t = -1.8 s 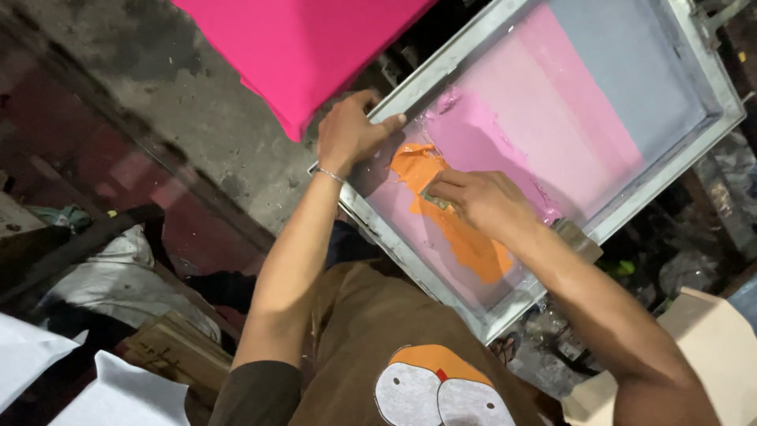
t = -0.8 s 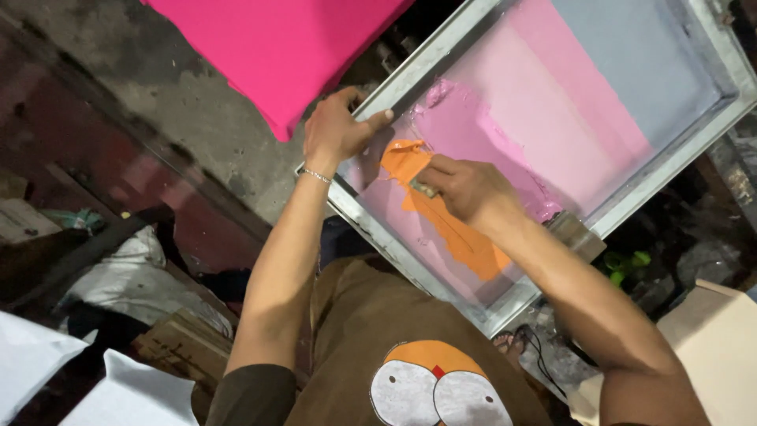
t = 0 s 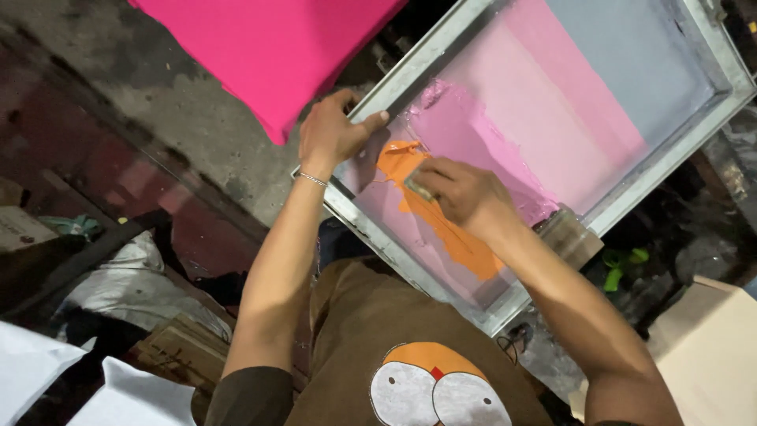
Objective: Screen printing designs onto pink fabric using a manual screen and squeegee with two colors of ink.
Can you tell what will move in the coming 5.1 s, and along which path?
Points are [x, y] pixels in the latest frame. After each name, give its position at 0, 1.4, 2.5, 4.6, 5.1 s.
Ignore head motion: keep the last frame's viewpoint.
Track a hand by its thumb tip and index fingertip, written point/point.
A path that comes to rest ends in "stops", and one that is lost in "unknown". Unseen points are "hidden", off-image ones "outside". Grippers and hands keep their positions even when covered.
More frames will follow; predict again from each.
metal-framed printing screen: [535, 140] [534, 147] [533, 120] [581, 140] [611, 154]
small blue-green squeegee: [421, 185] [517, 283] [516, 284] [483, 271] [514, 281]
left hand: [384, 118]/[361, 114] [382, 105]/[353, 109] [370, 94]/[343, 117] unknown
right hand: [434, 187]/[423, 186] [510, 286]/[519, 281] [518, 285]/[518, 285] [499, 273]/[496, 259] [521, 284]/[508, 278]

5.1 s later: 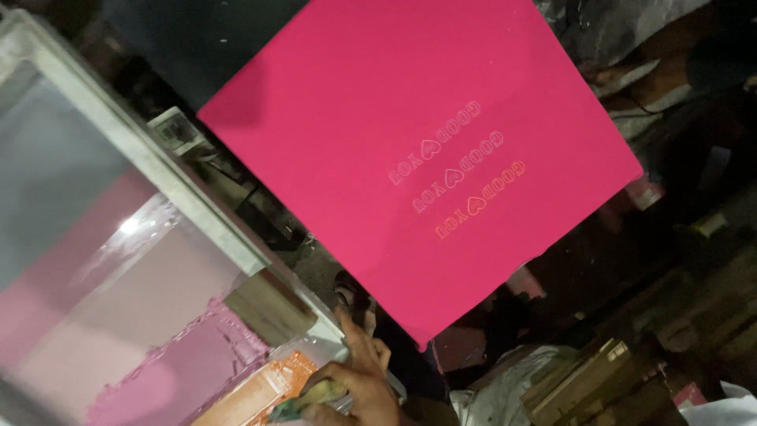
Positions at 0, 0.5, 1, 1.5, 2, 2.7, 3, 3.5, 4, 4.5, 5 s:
metal-framed printing screen: [130, 278] [84, 372] [146, 348] outside [97, 419] [94, 420] [103, 408] [105, 408] [101, 406] [125, 396] [135, 367]
small blue-green squeegee: [307, 400] [321, 395] outside outside outside outside outside outside outside [273, 416] [326, 373]
right hand: [303, 410]/[313, 388] [312, 414]/[312, 401] outside outside outside outside outside outside outside [273, 417]/outside [318, 396]/[316, 374]

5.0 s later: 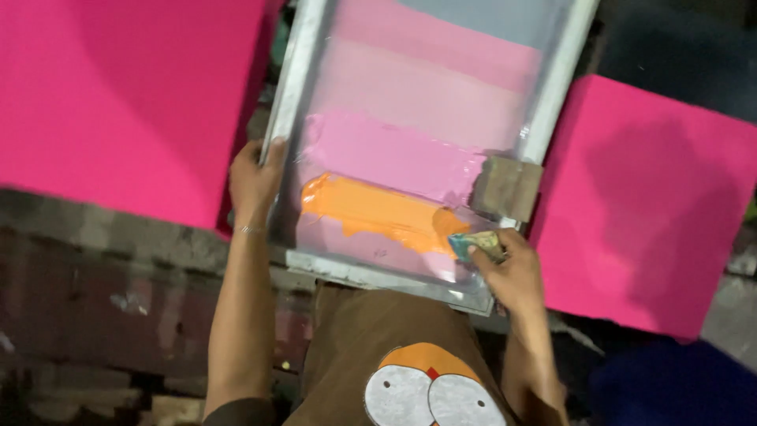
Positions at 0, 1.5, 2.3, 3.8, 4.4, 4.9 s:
metal-framed printing screen: [420, 118] [457, 87] [398, 77] [374, 100] [422, 116] [420, 108]
wide brown wooden squeegee: [507, 188] [507, 188] [507, 188] [507, 188] [504, 184] [413, 141]
right hand: [470, 250]/[480, 238] [525, 241]/[520, 226] [551, 265]/[519, 250] [529, 243]/[524, 257] [500, 180]/[521, 184] [421, 151]/[414, 133]

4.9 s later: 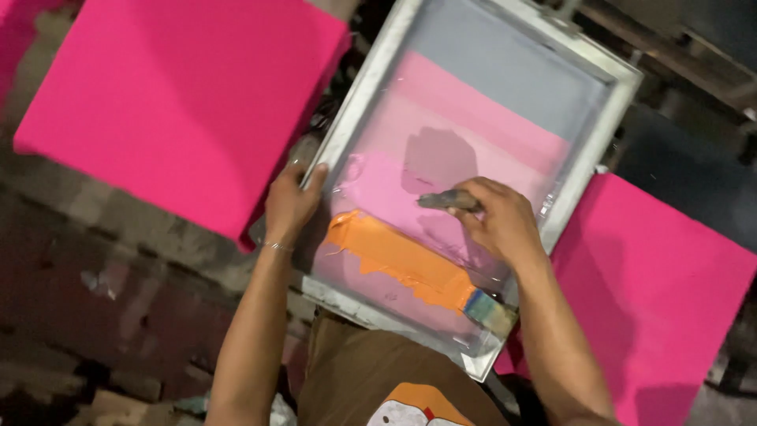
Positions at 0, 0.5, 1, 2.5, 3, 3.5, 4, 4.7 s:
wide brown wooden squeegee: [450, 201] [384, 202] [444, 235] [479, 250] [408, 222] [478, 259] [525, 253] [534, 252]
left hand: [323, 165]/[314, 176] [320, 169]/[314, 182] [322, 168]/[314, 180] [322, 168]/[315, 182] [321, 169]/[315, 182] [319, 170]/[312, 184] [312, 185]/[304, 198] [309, 190]/[304, 196]
right hand: [455, 212]/[453, 195] [400, 204]/[380, 200] [446, 233]/[436, 236] [483, 250]/[468, 246] [413, 218]/[411, 221] [484, 263]/[481, 260] [529, 244]/[538, 238] [548, 251]/[549, 247]

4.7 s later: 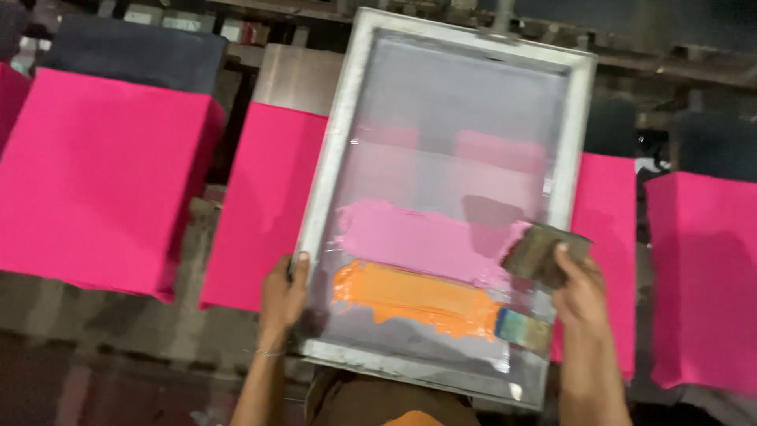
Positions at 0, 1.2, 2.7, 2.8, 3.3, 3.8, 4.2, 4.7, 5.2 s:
metal-framed printing screen: [447, 201] [437, 188] [424, 198] [428, 195] [431, 195] [432, 191] [433, 191] [430, 191] [437, 188]
wide brown wooden squeegee: [546, 254] [531, 252] [378, 248] [392, 251] [499, 273] [381, 249] [434, 256] [448, 253] [417, 257]
left hand: [304, 256]/[302, 264] [306, 247]/[295, 269] [312, 244]/[299, 251] stops
right hand: [559, 250]/[559, 245] [542, 245]/[536, 237] [386, 240]/[375, 247] [398, 245]/[388, 252] [516, 274]/[493, 281] [389, 241]/[380, 247] [441, 257]/[431, 263] [461, 254]/[438, 255] [425, 252]/[416, 256]

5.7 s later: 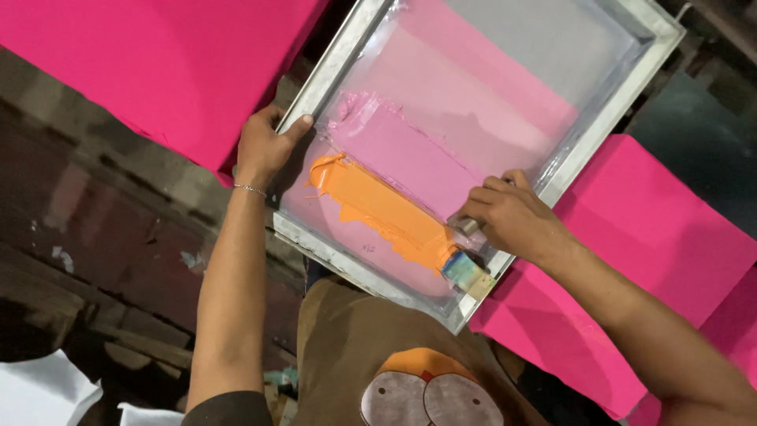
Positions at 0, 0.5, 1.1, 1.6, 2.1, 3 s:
metal-framed printing screen: [467, 124] [464, 131] [447, 127] [441, 115] [418, 117] [428, 118]
small blue-green squeegee: [467, 275] [467, 275] [466, 274] [409, 248] [347, 197] [361, 199]
wide brown wooden squeegee: [470, 220] [515, 214] [514, 223] stops
right hand: [480, 223]/[468, 219] [510, 209]/[528, 208] [474, 276]/[498, 285] [405, 246]/[414, 251] [364, 195]/[353, 201] [379, 203]/[366, 205]

